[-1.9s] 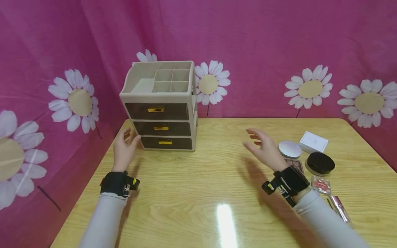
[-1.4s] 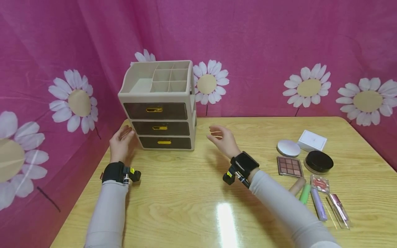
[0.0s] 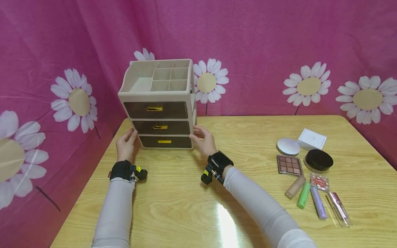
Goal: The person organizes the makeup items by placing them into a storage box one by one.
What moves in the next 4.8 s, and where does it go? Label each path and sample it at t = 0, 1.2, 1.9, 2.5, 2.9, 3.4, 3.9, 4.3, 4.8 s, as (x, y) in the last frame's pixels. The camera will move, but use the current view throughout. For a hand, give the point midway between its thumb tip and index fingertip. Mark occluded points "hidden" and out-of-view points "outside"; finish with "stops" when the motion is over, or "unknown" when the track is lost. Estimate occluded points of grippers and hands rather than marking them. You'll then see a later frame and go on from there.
beige makeup storage box: (159, 104) (190, 103) (210, 103) (225, 103) (232, 102) stops
left hand: (141, 128) (168, 128) (184, 128) (196, 128) (201, 127) (204, 127) (200, 124) (201, 120) (203, 123)
right hand: (195, 131) (223, 130) (239, 131) (252, 131) (258, 131) stops

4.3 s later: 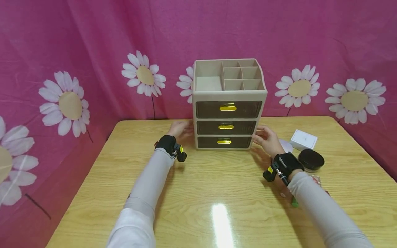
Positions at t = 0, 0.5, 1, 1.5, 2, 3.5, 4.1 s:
translucent drawer with gold handle: (228, 110) (228, 110) (228, 110) (228, 110) (228, 109) (231, 123) (233, 127)
right hand: (253, 132) (253, 132) (262, 109) (227, 111) (226, 108) (227, 130) (229, 137)

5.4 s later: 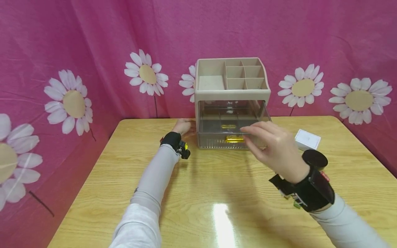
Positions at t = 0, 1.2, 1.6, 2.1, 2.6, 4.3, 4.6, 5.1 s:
round black-lidded powder jar: (315, 159) (315, 159) (312, 161) (312, 160) (312, 160) (228, 104) (218, 110) (214, 117)
right hand: (244, 134) (307, 151) (304, 154) (304, 156) (305, 154) (226, 105) (217, 112) (213, 120)

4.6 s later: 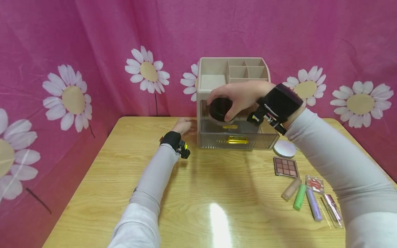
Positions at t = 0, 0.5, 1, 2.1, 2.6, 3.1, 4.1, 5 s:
round black-lidded powder jar: (222, 110) (217, 117) (215, 118) (214, 114) stops
right hand: (219, 112) (216, 120) (214, 120) (214, 116) (215, 116) (215, 114) (281, 108) (276, 142)

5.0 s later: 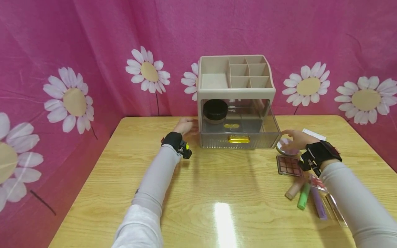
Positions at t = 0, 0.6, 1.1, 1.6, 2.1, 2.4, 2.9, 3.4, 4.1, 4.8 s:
round silvery compact: (287, 147) (286, 146) (286, 145) (286, 145) (286, 140) (293, 131) (305, 111) (287, 98) (234, 110) (218, 122)
right hand: (279, 141) (279, 145) (280, 146) (280, 146) (278, 137) (287, 128) (299, 110) (284, 98) (234, 111) (217, 123)

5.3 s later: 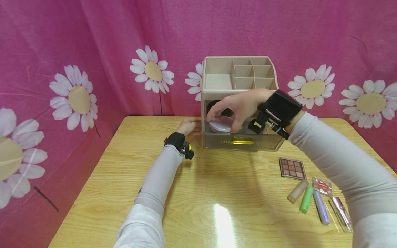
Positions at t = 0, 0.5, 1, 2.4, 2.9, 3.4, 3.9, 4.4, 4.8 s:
round silvery compact: (223, 125) (223, 126) (222, 128) (221, 133) stops
right hand: (222, 127) (223, 128) (221, 128) (217, 131) (218, 131) (226, 116) (280, 87) (302, 117) (310, 137)

